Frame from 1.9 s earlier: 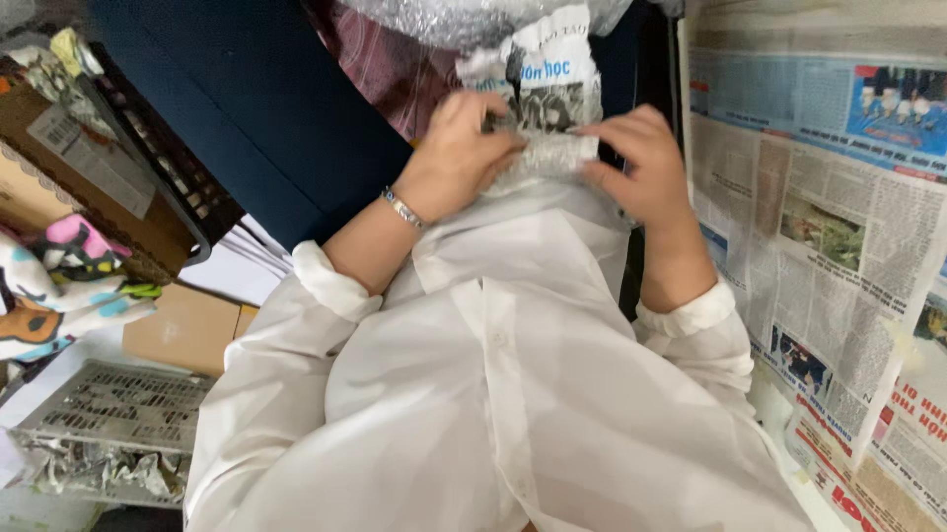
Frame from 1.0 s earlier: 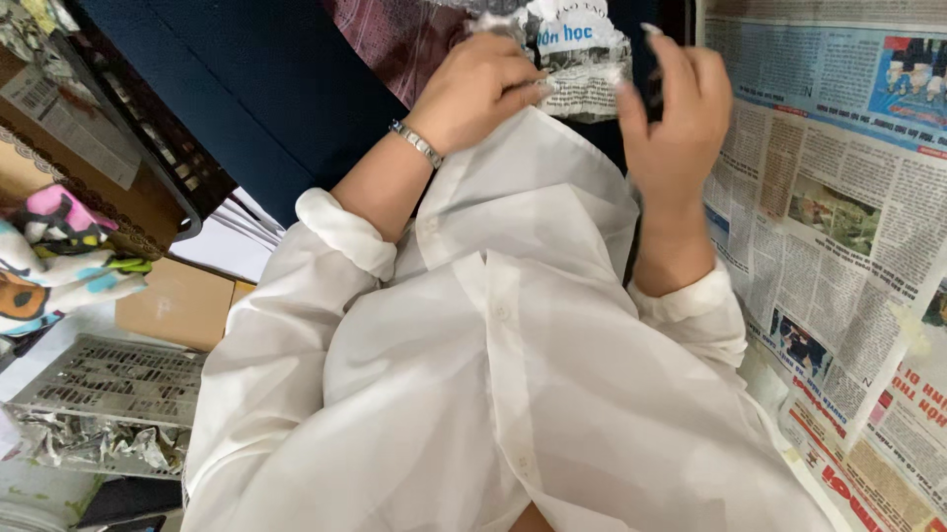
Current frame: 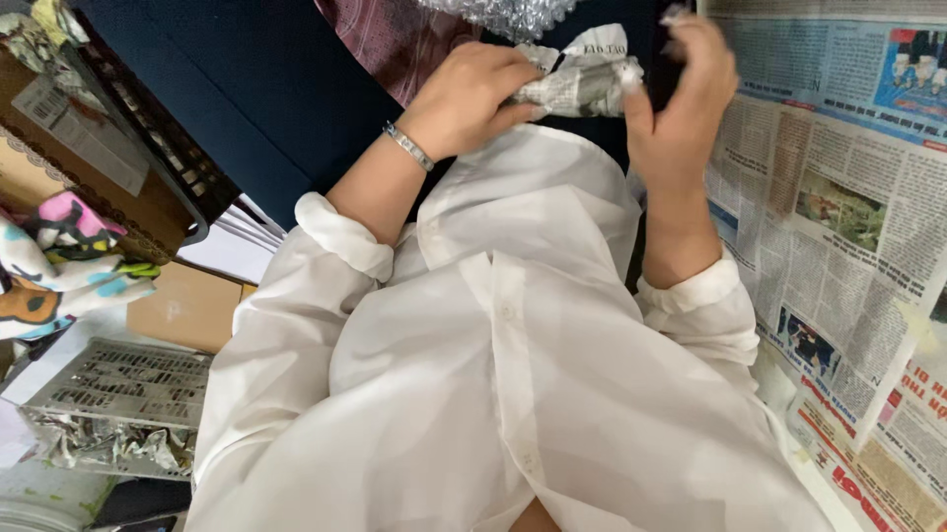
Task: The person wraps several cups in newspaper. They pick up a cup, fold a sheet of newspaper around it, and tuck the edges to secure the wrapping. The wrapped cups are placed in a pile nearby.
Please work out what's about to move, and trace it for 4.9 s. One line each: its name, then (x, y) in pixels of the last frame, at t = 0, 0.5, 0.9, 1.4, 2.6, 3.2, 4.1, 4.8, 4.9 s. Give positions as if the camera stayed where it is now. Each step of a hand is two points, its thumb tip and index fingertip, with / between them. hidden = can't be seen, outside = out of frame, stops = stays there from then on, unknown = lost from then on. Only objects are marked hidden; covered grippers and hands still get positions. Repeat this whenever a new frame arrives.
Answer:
small glass cup wrapped in newspaper: (574, 86) (562, 72) (557, 80) (537, 80) (539, 252) (523, 173) (517, 103) (520, 116) (516, 99)
left hand: (532, 118)/(535, 81) (532, 74)/(540, 22) (519, 88)/(542, 36) (495, 74)/(503, 37) (544, 242)/(552, 231) (486, 206)/(504, 152) (460, 138)/(440, 101) (488, 179)/(480, 155) (476, 148)/(463, 118)
right hand: (627, 82)/(659, 45) (571, 118)/(580, 55) (557, 99)/(578, 57) (552, 44)/(555, 47) (518, 363)/(498, 341) (461, 238)/(473, 217) (488, 55)/(500, 62) (441, 152)/(475, 125) (440, 106)/(471, 90)

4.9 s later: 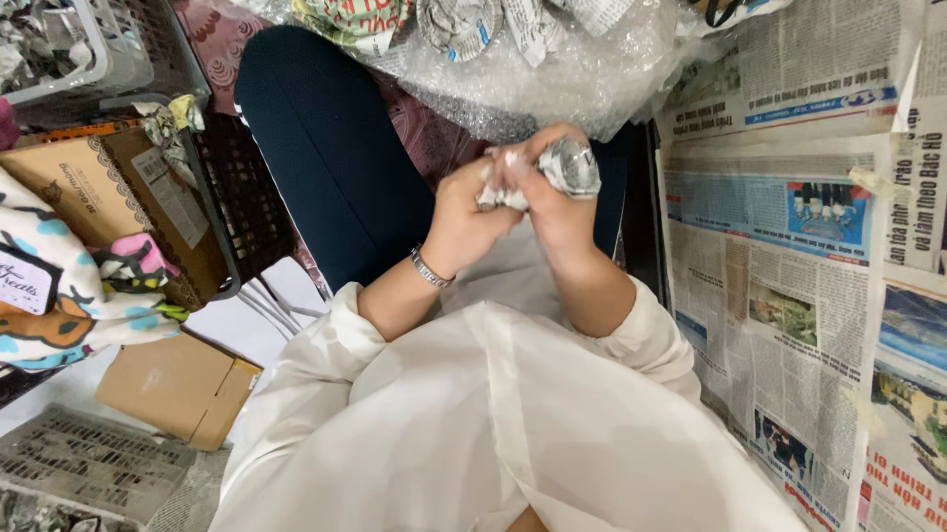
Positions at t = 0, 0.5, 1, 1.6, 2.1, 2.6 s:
small glass cup wrapped in newspaper: (556, 171) (539, 149) (549, 140) (567, 46) outside outside
left hand: (517, 208)/(511, 185) (512, 174)/(498, 135) (550, 217)/(485, 109) (475, 142)/(437, 74) (447, 118)/(424, 66) (444, 112)/(428, 67)
right hand: (510, 162)/(532, 156) (560, 104)/(547, 115) (550, 115)/(535, 114) (580, 19)/(550, 27) outside outside

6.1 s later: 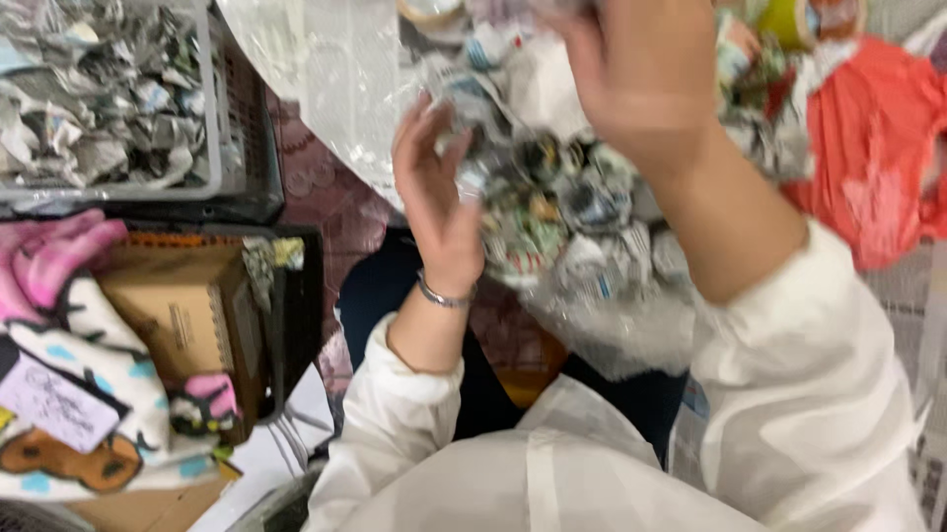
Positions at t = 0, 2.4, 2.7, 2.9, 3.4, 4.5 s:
crumpled newspaper sheet: hidden (656, 375) (643, 376) (657, 392) (622, 371) (650, 365)
right hand: (579, 33)/(588, 18) (690, 382)/(685, 364) (679, 375)/(673, 361) (673, 373)/(663, 358) (641, 375)/(644, 343) (636, 362)/(639, 342)

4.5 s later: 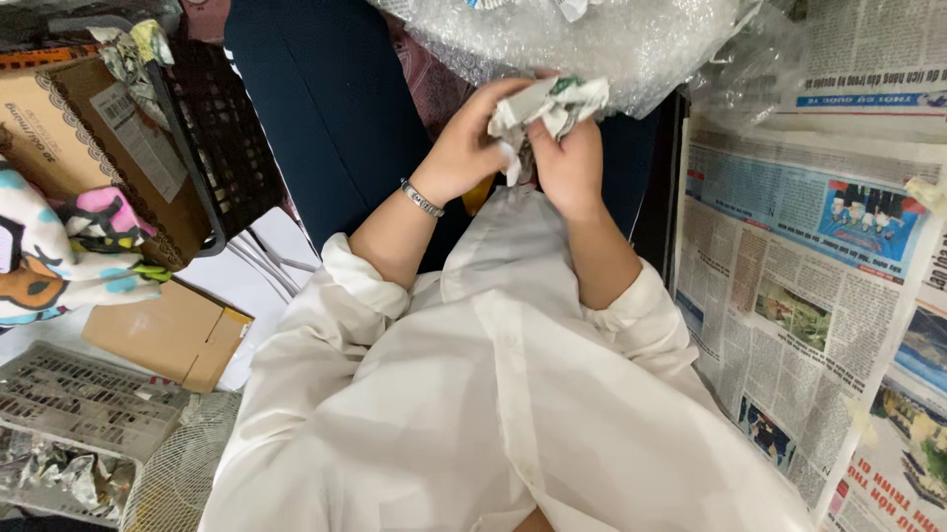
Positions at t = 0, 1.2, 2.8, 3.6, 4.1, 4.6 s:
crumpled newspaper sheet: (545, 115) (587, 119) (629, 99) (495, 79) (346, 83) (463, 105)
left hand: (517, 128)/(522, 94) (449, 71)/(459, 64) outside (350, 40)/(372, 67) (257, 110)/(255, 94) (457, 108)/(434, 55)
right hand: (530, 118)/(531, 90) (710, 118)/(688, 116) (754, 148)/(751, 132) outside unknown

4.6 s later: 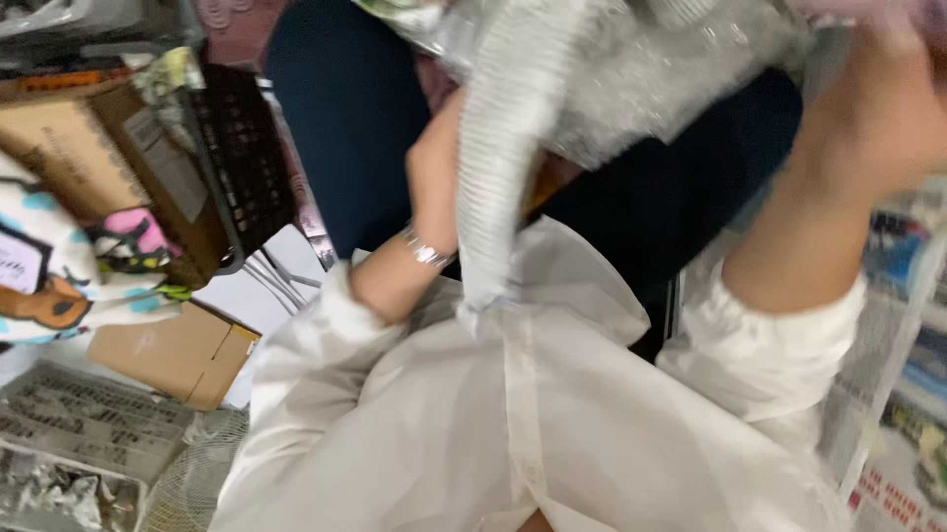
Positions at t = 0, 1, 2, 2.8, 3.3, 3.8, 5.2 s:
crumpled newspaper sheet: (506, 140) (720, 208) (724, 215) (719, 224) (715, 217) (712, 210) (691, 215)
pink cup: (866, 9) (725, 251) (716, 251) (740, 251) (746, 240) (740, 229) (717, 224)
right hand: (866, 28)/(853, 6) (657, 269)/(682, 251) (645, 267)/(668, 243) (703, 246)/(702, 272) (739, 263)/(770, 242) (726, 268)/(758, 249) (670, 280)/(708, 231)

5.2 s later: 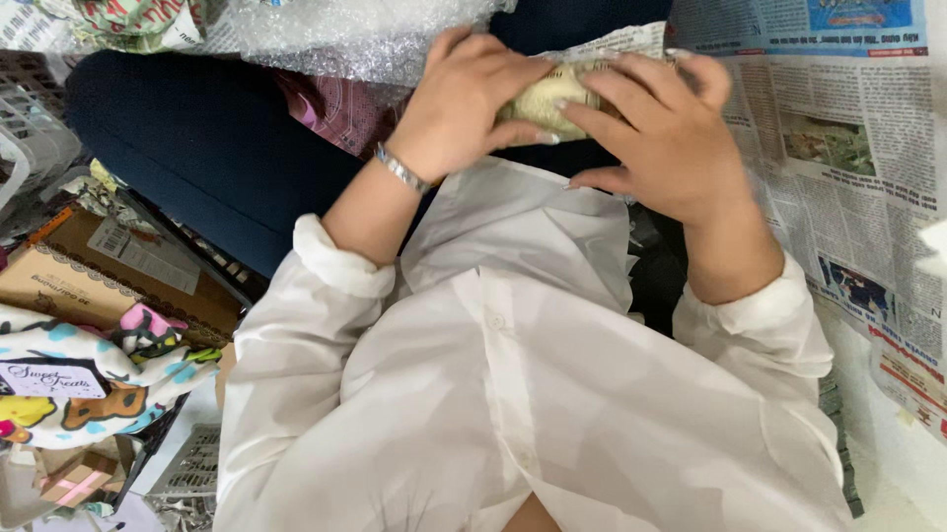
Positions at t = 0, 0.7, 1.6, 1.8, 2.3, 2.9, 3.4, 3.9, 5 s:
crumpled newspaper sheet: (559, 98) (499, 94) (346, 101) (351, 103) (367, 103) (372, 93) (385, 96) (382, 102) (370, 101)
pink cup: (553, 100) (508, 98) (348, 112) (354, 113) (366, 113) (371, 104) (382, 108) (381, 111) (372, 110)
left hand: (543, 139)/(548, 64) (504, 106)/(520, 52) (415, 133)/(364, 71) (414, 131)/(362, 63) (421, 128)/(360, 65) (414, 113)/(355, 63) (416, 109)/(367, 64) (428, 125)/(378, 70) (414, 109)/(365, 65)
right hand: (580, 181)/(578, 108) (517, 142)/(534, 65) (370, 166)/(356, 113) (362, 167)/(357, 118) (385, 156)/(387, 123) (363, 120)/(382, 98) (363, 111)/(385, 88) (364, 146)/(394, 120) (350, 132)/(363, 102)

